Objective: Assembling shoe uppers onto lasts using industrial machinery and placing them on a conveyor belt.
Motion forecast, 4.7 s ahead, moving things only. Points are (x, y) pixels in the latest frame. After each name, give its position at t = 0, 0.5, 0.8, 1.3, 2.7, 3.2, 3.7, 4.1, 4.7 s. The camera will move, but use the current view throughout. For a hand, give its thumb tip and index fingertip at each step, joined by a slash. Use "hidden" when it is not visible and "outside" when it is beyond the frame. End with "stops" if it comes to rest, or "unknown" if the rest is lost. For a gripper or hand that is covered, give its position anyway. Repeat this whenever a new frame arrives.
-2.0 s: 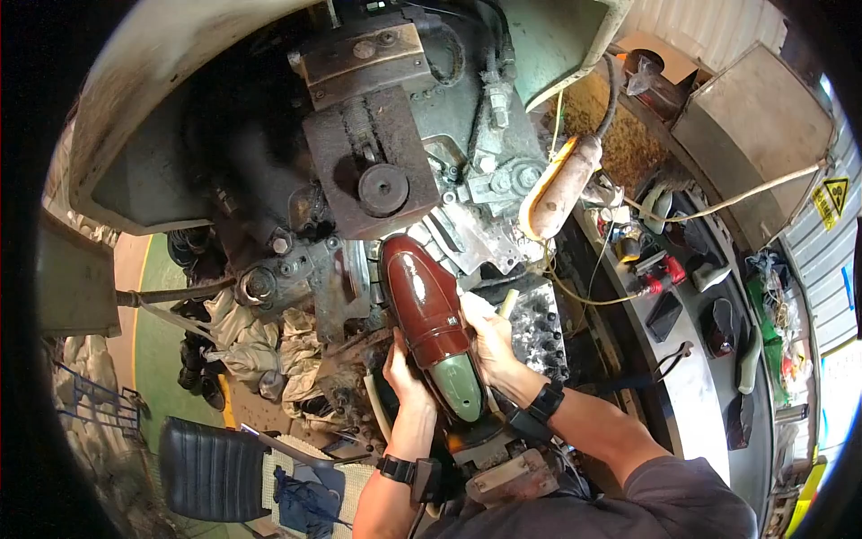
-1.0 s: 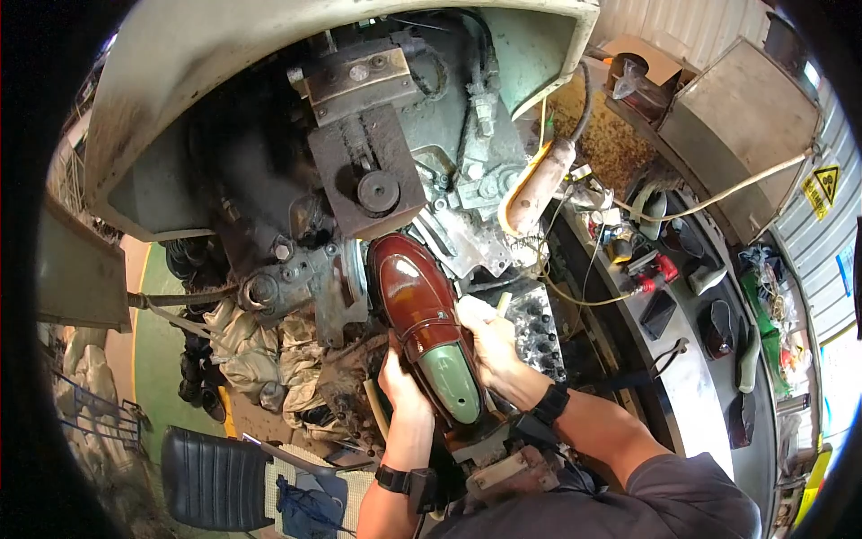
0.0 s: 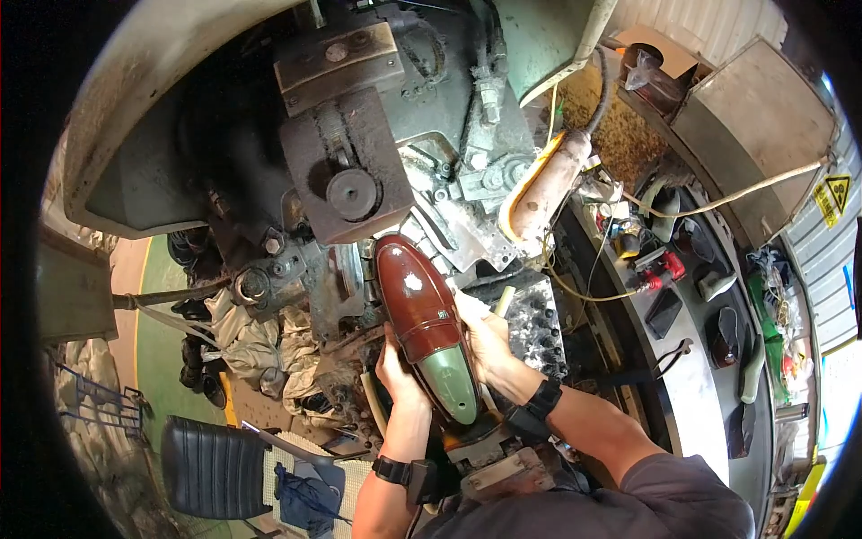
burgundy loafer on green last: (423, 323) (421, 322) (421, 318) (423, 314) (460, 364) hidden hidden hidden hidden
burgundy loafer on green last: hidden hidden hidden hidden (524, 501) (689, 461) (752, 513) stops
burgundy leather shoe upper: (741, 430) (741, 430) (741, 430) (741, 430) (741, 430) (741, 430) (741, 430) (744, 451) (701, 501)
left hand: (384, 328)/(405, 318) (390, 360)/(407, 364) (389, 352)/(418, 339) (390, 338)/(417, 322) (366, 405)/(391, 376) (672, 401)/(666, 402) (679, 423)/(671, 420) (704, 411)/(697, 408) (749, 413)/(744, 393)
right hand: (457, 301)/(451, 293) (532, 310)/(525, 310) (486, 313)/(466, 327) (470, 314)/(438, 319) outside/(589, 486) (700, 484)/(710, 464) (739, 480)/(729, 485) (738, 472)/(730, 479) (682, 530)/(681, 525)

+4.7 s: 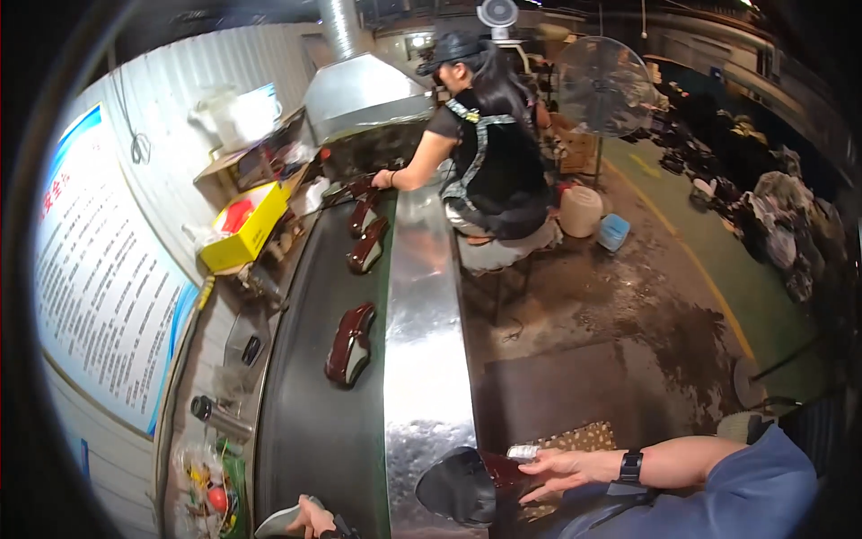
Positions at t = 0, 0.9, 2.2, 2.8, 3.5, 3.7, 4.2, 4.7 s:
burgundy leather shoe upper: (469, 486) (414, 484) outside (430, 529) outside outside hidden hidden
pale green shoe last: (285, 520) (427, 534) (446, 535) (477, 520) (500, 532) outside outside hidden
left hand: (310, 495)/(307, 518) (475, 525)/(458, 518) outside/(387, 534) (374, 535)/(378, 538) outside outside unknown
right hand: (522, 469)/(507, 464) (433, 480)/(418, 468) (495, 536)/(460, 533) (499, 531)/(459, 500) (525, 532)/(472, 517) outside unknown

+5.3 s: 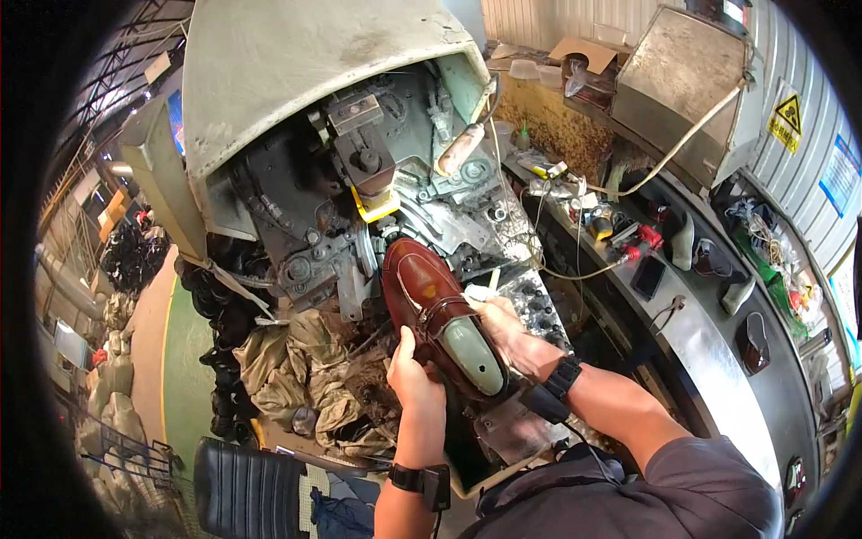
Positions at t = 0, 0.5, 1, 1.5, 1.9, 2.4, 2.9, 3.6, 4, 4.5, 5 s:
burgundy loafer on green last: hidden hidden hidden hidden hidden hidden hidden hidden hidden (427, 429) (630, 351)
burgundy leather shoe upper: (428, 303) (416, 272) (419, 274) (418, 277) (421, 275) (424, 276) (429, 278) stops
pale green shoe last: (471, 354) (445, 306) (454, 303) (450, 306) (451, 301) (454, 299) (460, 310) (465, 305) (476, 312) stops
left hand: (402, 328)/(414, 327) (395, 311)/(408, 307) (399, 315)/(412, 307) (402, 316)/(414, 310) (401, 314)/(412, 309) (400, 309)/(415, 303) (355, 380)/(358, 379) (400, 395)/(391, 384) (478, 385)/(465, 366) (393, 426)/(374, 410) (485, 286)/(512, 282)
right hand: (461, 293)/(456, 299) (450, 276)/(445, 277) (450, 279)/(445, 278) (452, 279)/(446, 279) (452, 274)/(449, 276) (451, 269)/(445, 276) (468, 290)/(463, 303) (471, 291)/(456, 301) (482, 304)/(474, 309) (528, 319)/(517, 310) (617, 432)/(644, 324)

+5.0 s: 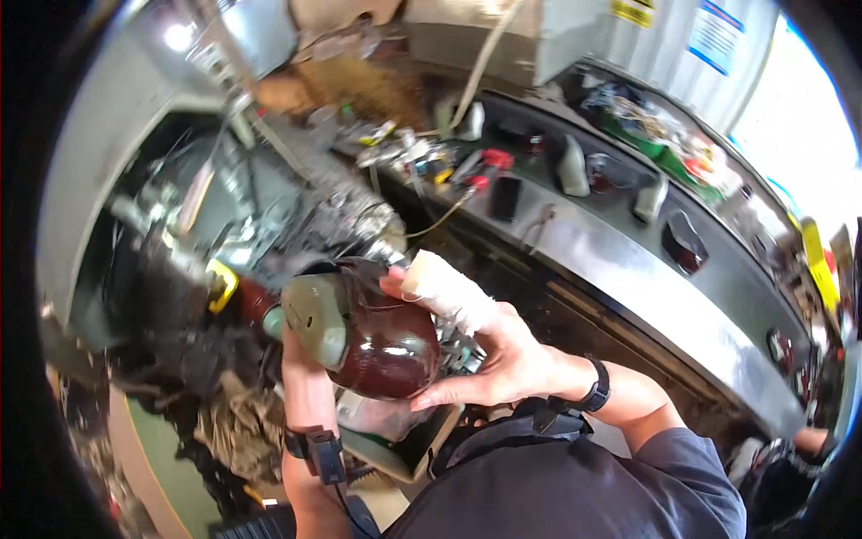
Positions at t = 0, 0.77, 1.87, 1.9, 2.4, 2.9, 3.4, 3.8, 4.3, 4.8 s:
burgundy loafer on green last: (364, 330) (653, 291) (768, 326) stops
burgundy leather shoe upper: (684, 241) (684, 241) (708, 297) (709, 302) (708, 334) (714, 309) (722, 277) (709, 262) (725, 243) (663, 300)
pale green shoe last: (651, 198) (651, 198) (651, 198) (651, 198) (662, 216) (679, 281) (727, 303) (743, 297) (730, 287) (668, 336)
left hand: (296, 288)/(322, 272) (617, 252)/(621, 262) (623, 241)/(620, 234) (629, 238)/(626, 229) (636, 229)/(648, 205) (640, 316)/(662, 317) (726, 262)/(729, 274) (718, 219)/(723, 240) (735, 238)/(724, 253) (659, 257)/(661, 275)
right hand: (426, 410)/(398, 284) (697, 314)/(696, 305) (716, 325)/(708, 332) (714, 339)/(707, 341) (702, 365)/(703, 365) (716, 324)/(714, 323) (717, 300)/(719, 294) (704, 295)/(716, 290) (737, 264)/(729, 258) (646, 366)/(649, 365)

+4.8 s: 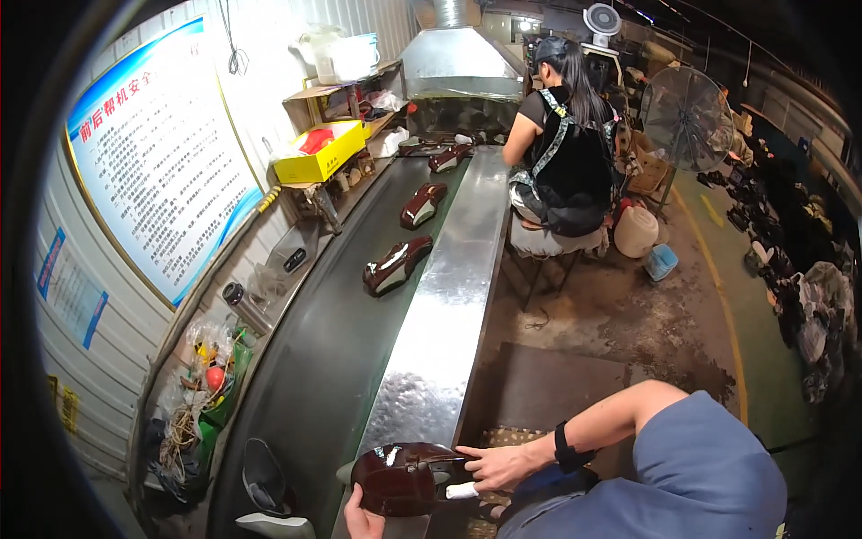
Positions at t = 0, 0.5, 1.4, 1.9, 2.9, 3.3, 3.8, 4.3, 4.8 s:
burgundy leather shoe upper: (401, 478) (381, 470) (386, 534) hidden hidden hidden hidden hidden hidden
pale green shoe last: (451, 480) (420, 470) (449, 515) outside hidden hidden hidden hidden hidden
left hand: (347, 484)/(366, 472) (339, 471)/(340, 475) (355, 516)/(359, 528) unknown
right hand: (489, 486)/(488, 483) (453, 493)/(426, 478) (447, 494)/(421, 471) outside unknown

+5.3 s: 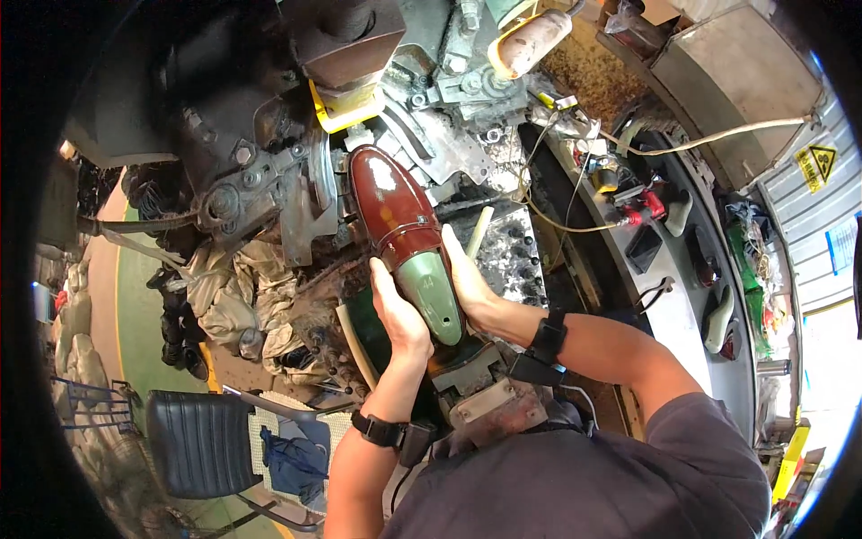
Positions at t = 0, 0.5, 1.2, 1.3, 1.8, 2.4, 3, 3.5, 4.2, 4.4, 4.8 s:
burgundy leather shoe upper: hidden hidden (367, 425) (337, 452) (678, 382) (717, 453) (726, 445) stops
pale green shoe last: hidden hidden hidden hidden (653, 384) (713, 459) (722, 440) stops
burgundy leather shoe upper: (396, 216) (393, 234) (393, 234) (393, 234) hidden hidden hidden hidden hidden hidden hidden
burgundy leather shoe upper: (729, 340) (729, 340) (729, 340) (729, 340) (729, 340) (729, 340) (745, 385) (708, 443) (726, 452) (737, 458) (764, 434)
pale green shoe last: (719, 321) (719, 321) (719, 321) (719, 321) (719, 321) (719, 321) (719, 321) (718, 334) (717, 399) (718, 402) hidden
left hand: (369, 262)/(396, 240) (450, 301)/(439, 296) (365, 416)/(332, 388) (262, 425)/(243, 380) (628, 276)/(628, 273) (644, 361)/(645, 343) (679, 351)/(683, 342) (705, 350)/(713, 313) (681, 405)/(691, 414) (678, 428)/(685, 428) (768, 401)/(756, 417)
right hand: (448, 228)/(406, 243) (468, 235)/(462, 243) (485, 397)/(474, 362) (461, 499)/(418, 433) (646, 423)/(682, 377) (725, 432)/(720, 431) (716, 408)/(720, 410) (684, 473)/(667, 494) (707, 459)/(701, 458) (717, 455)/(720, 452) (742, 429)/(739, 431)

